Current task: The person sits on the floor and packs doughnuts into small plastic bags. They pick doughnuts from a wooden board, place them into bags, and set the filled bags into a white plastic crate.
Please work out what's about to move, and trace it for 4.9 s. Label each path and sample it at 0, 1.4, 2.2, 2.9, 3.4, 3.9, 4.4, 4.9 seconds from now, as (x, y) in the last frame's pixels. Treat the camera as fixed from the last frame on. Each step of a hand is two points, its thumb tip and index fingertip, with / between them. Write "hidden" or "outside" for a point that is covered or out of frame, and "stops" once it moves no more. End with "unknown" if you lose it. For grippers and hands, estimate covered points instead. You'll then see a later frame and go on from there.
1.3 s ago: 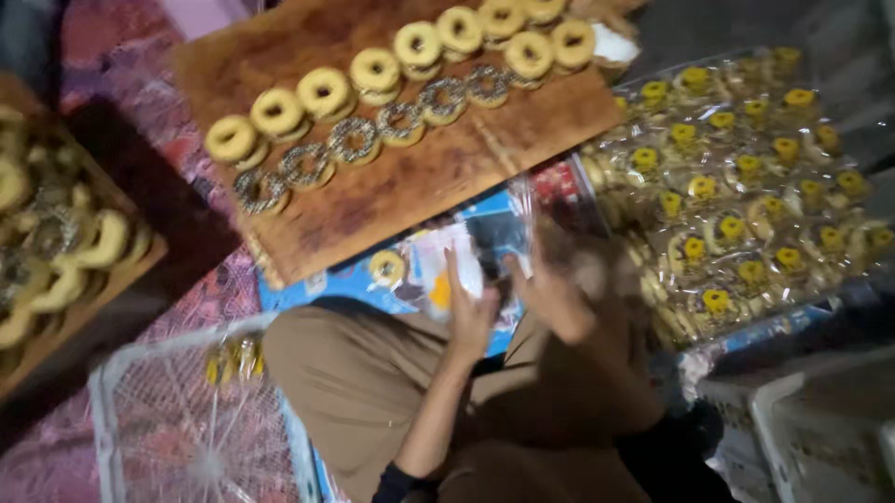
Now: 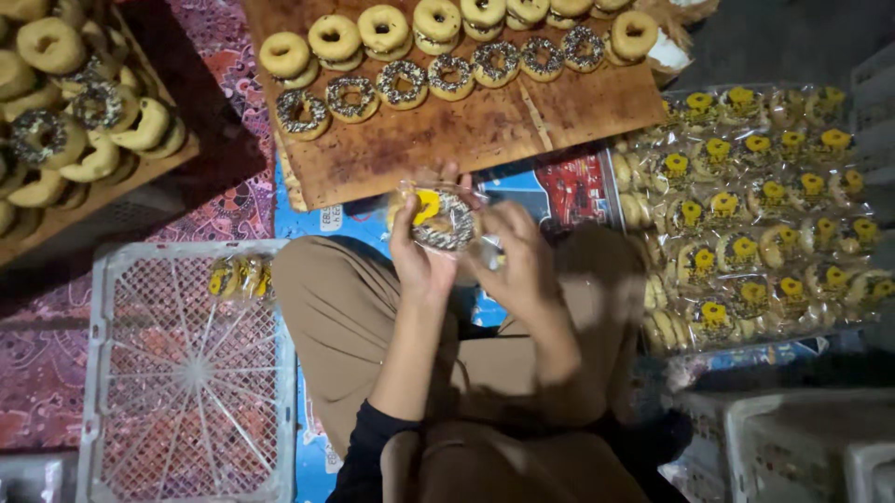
chocolate sprinkle doughnut: (443, 224) (464, 282) (366, 291) (401, 218) stops
chocolate sprinkle doughnut: (633, 34) (633, 34) (633, 34) (633, 34) (642, 31) (488, 180) (400, 214) (445, 332)
clear bag with yellow logo: (431, 212) (466, 266) (365, 290) (401, 218) stops
clear bag with yellow logo: hidden hidden hidden (486, 250) (387, 208) (393, 198) (394, 210) (450, 327)
left hand: (408, 201)/(418, 175) (411, 306)/(415, 284) (356, 303)/(354, 308) (483, 253)/(488, 246) (353, 182)/(370, 180) (353, 185)/(373, 173) (398, 200)/(392, 154) (447, 264)/(447, 253)
right hand: (472, 252)/(483, 209) (458, 283)/(460, 262) (415, 301)/(414, 304) (508, 248)/(495, 234) (588, 51)/(637, 48) (493, 197)/(525, 149) (451, 226)/(454, 210) (469, 280)/(462, 259)

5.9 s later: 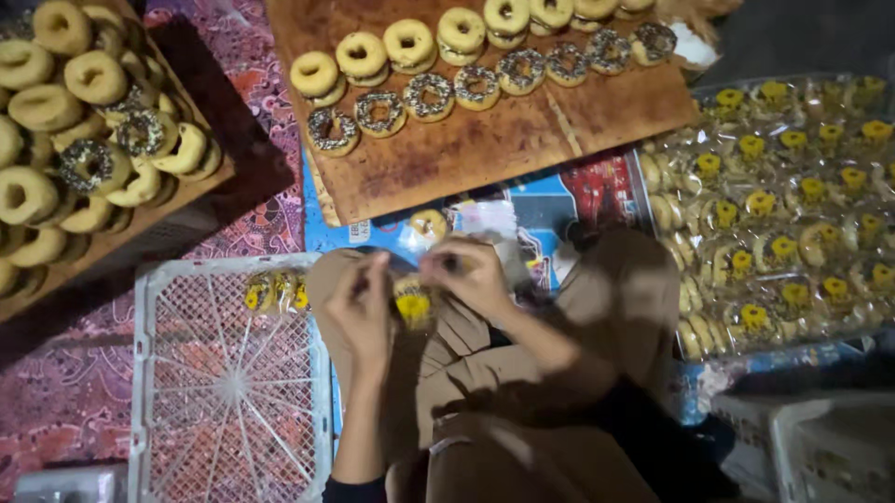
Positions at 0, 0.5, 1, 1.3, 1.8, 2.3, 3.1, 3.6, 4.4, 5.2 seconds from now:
bagged doughnut: hidden hidden (441, 243) (379, 337) (378, 322) (258, 287) (247, 297) stops
chocolate sprinkle doughnut: (427, 226) (427, 226) (435, 252) (372, 357) (377, 341) (235, 288) (227, 298) stops
chocolate sprinkle doughnut: (411, 300) (423, 269) (445, 262) (387, 372) (388, 356) (316, 334) (207, 300) stops
chocolate sprinkle doughnut: (653, 43) (653, 43) (653, 43) (653, 43) (653, 43) (653, 43) (653, 43) (653, 43) (653, 43) (672, 45)
clear bag with yellow logo: (427, 226) (427, 226) (398, 304) (380, 355) (383, 339) hidden hidden hidden hidden hidden
clear bag with yellow logo: (411, 300) (426, 271) (457, 260) (398, 370) (399, 352) hidden hidden hidden hidden hidden
clear bag with yellow logo: hidden hidden hidden hidden hidden hidden hidden hidden (579, 200) (438, 202)
left hand: (384, 268)/(382, 262) (408, 273)/(395, 272) (461, 264)/(430, 227) (429, 375)/(357, 319) (404, 347)/(363, 309) (267, 283)/(204, 285) (327, 256)/(295, 246) (489, 262)/(482, 253) (551, 254)/(558, 241) (406, 180)/(416, 169)
right hand: (440, 288)/(436, 260) (436, 267)/(452, 270) (463, 238)/(450, 227) (410, 379)/(388, 320) (410, 349)/(394, 284) (488, 253)/(485, 235) (494, 244)/(498, 231) (475, 223)/(473, 217) (574, 231)/(579, 210) (643, 77)/(683, 35)

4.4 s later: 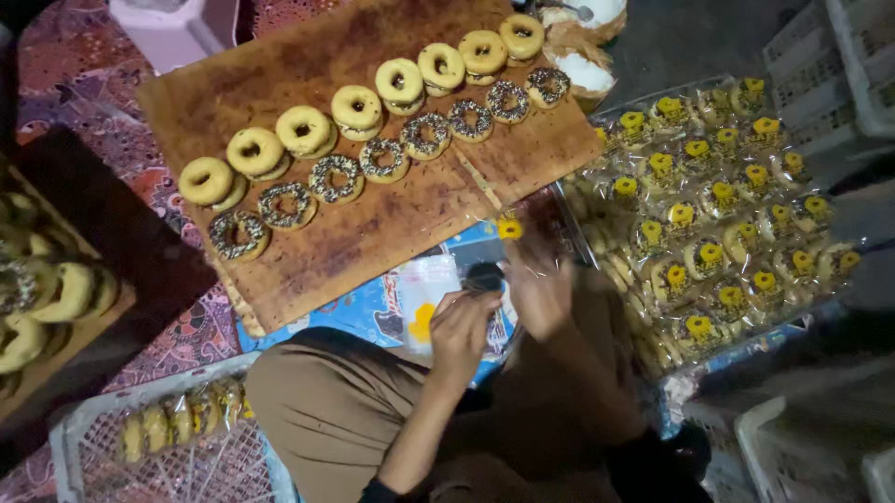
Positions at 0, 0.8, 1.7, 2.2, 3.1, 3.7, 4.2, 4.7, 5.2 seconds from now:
chocolate sprinkle doughnut: (547, 87) (559, 81) (387, 287) (380, 302) (337, 330) (314, 345) (376, 287) (365, 290) (365, 290)
clear bag with yellow logo: (509, 238) (367, 271) (363, 284) (370, 311) (384, 413) (314, 347) (375, 288) (365, 290) (365, 290)
clear bag with yellow logo: hidden hidden hidden hidden hidden hidden hidden (425, 299) (487, 270)
left hand: (489, 305)/(494, 290) (324, 263)/(334, 248) (329, 272)/(336, 236) (379, 283)/(386, 249) (387, 399)/(375, 384) (287, 363)/(288, 364) (369, 288)/(356, 286) (442, 321)/(428, 306) (503, 329)/(506, 311)
right hand: (510, 269)/(511, 247) (541, 112)/(569, 69) (417, 320)/(425, 276) (419, 320)/(429, 309) (411, 383)/(407, 368) (355, 343)/(359, 340) (430, 280)/(427, 263) (430, 275)/(432, 268) (487, 320)/(484, 299)

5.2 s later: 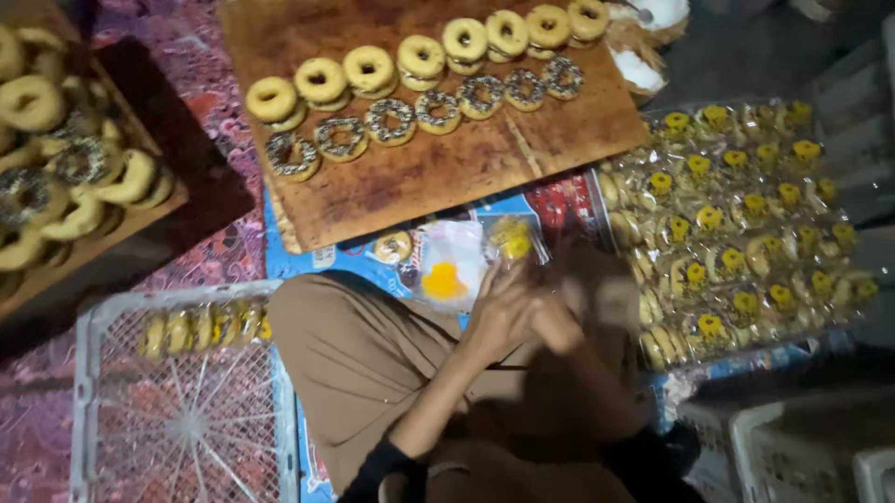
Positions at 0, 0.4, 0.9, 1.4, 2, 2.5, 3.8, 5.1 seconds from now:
chocolate sprinkle doughnut: (562, 77) (562, 77) (485, 235) (393, 217) (461, 332) (460, 330) (398, 342) (338, 332)
clear bag with yellow logo: (513, 245) (369, 238) (402, 210) (386, 214) (456, 329) (456, 327) (397, 341) (338, 332)
left hand: (520, 302)/(526, 285) (336, 216)/(347, 210) (375, 204)/(389, 192) (412, 222)/(409, 177) (450, 294)/(450, 277) (443, 304)/(443, 307) (357, 298)/(369, 296) (322, 345)/(324, 354)
right hand: (503, 294)/(504, 274) (535, 118)/(584, 73) (486, 260)/(513, 231) (440, 259)/(460, 220) (448, 294)/(452, 280) (450, 310)/(452, 293) (392, 321)/(392, 280) (391, 323)/(386, 295)

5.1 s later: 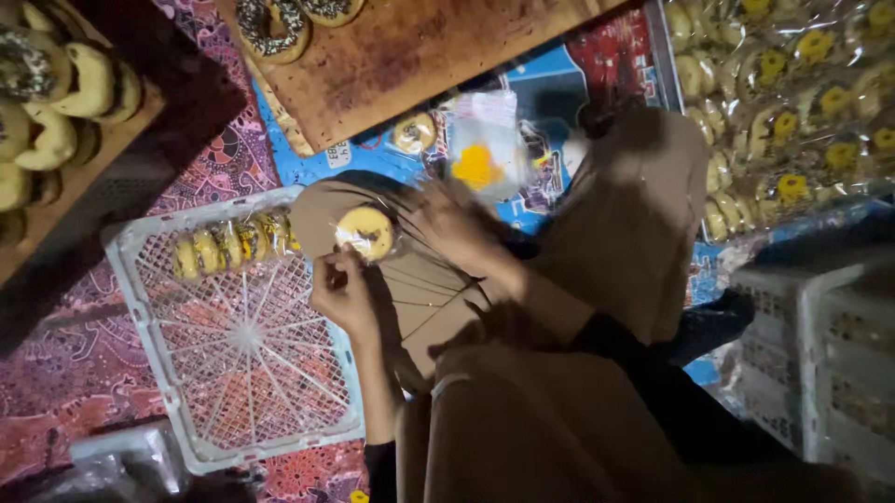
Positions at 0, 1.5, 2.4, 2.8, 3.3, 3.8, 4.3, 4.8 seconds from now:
chocolate sprinkle doughnut: (364, 233) (406, 130) stops
chocolate sprinkle doughnut: outside outside outside outside (538, 109) (506, 137) (424, 109) (524, 202)
clear bag with yellow logo: (364, 233) (406, 130) stops
clear bag with yellow logo: hidden (460, 151) (344, 118) (379, 156) (395, 72) (401, 101) (409, 103) (505, 194)
left hand: (350, 248)/(354, 257) (475, 204)/(471, 194) (336, 108)/(304, 82) (336, 144)/(345, 123) (364, 76)/(382, 48) (359, 101)/(349, 70) (427, 112)/(439, 54) (472, 145)/(468, 113)
right hand: (418, 217)/(408, 187) (452, 131)/(452, 126) outside outside (516, 148)/(557, 76) (497, 165)/(522, 94) (478, 147)/(499, 111) (493, 165)/(487, 144)

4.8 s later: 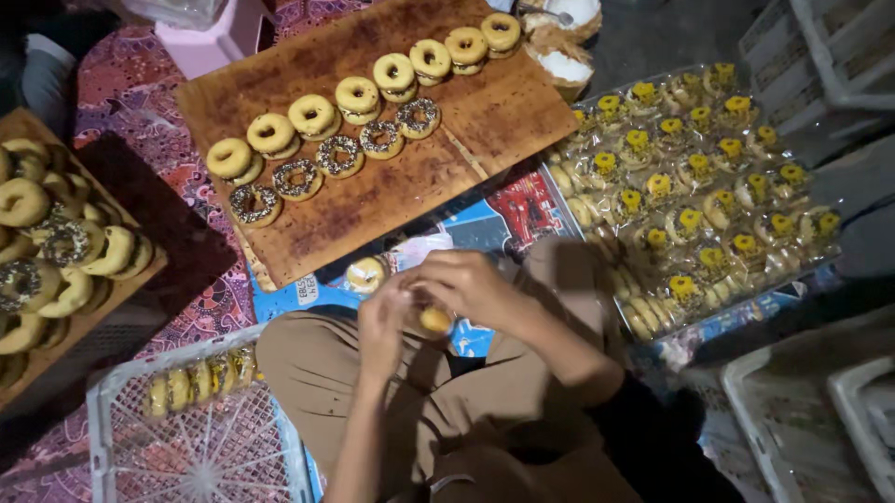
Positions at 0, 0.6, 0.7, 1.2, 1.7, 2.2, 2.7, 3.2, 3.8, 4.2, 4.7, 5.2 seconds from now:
chocolate sprinkle doughnut: hidden hidden hidden hidden hidden hidden (330, 371) (255, 398) (132, 405) stops
chocolate sprinkle doughnut: (365, 275) (365, 275) (365, 275) (365, 275) (365, 275) (364, 323) (363, 380) (310, 394) (151, 408) (139, 413) (121, 421) (121, 421)
chocolate sprinkle doughnut: (432, 316) (424, 346) (412, 349) (391, 307) (340, 315) (379, 281) (370, 397) (323, 405) (236, 415) (177, 422) (103, 430) (103, 430)
clear bag with yellow logo: (432, 316) (424, 346) (412, 342) (394, 307) (343, 315) (382, 282) (374, 395) (328, 403) hidden hidden hidden hidden
clear bag with yellow logo: hidden hidden hidden hidden hidden hidden hidden hidden (446, 287) (443, 299) (438, 284) (463, 295)
left hand: (402, 280)/(399, 257) (411, 325)/(414, 322) (385, 323)/(388, 320) (352, 327)/(327, 307) (320, 334)/(324, 337) (383, 266)/(355, 255) (397, 393)/(330, 351) (325, 392)/(277, 381) (181, 381)/(114, 418) (160, 377)/(101, 418) (449, 284)/(421, 273) (454, 269)/(447, 258)
right hand: (418, 293)/(411, 278) (423, 312)/(426, 300) (437, 285)/(444, 280) (387, 315)/(391, 269) (381, 317)/(382, 320) (381, 274)/(399, 266) (378, 391)/(356, 353) (364, 391)/(331, 335) (466, 298)/(449, 301) (446, 288)/(450, 272) (434, 281)/(431, 276) (465, 282)/(455, 276)

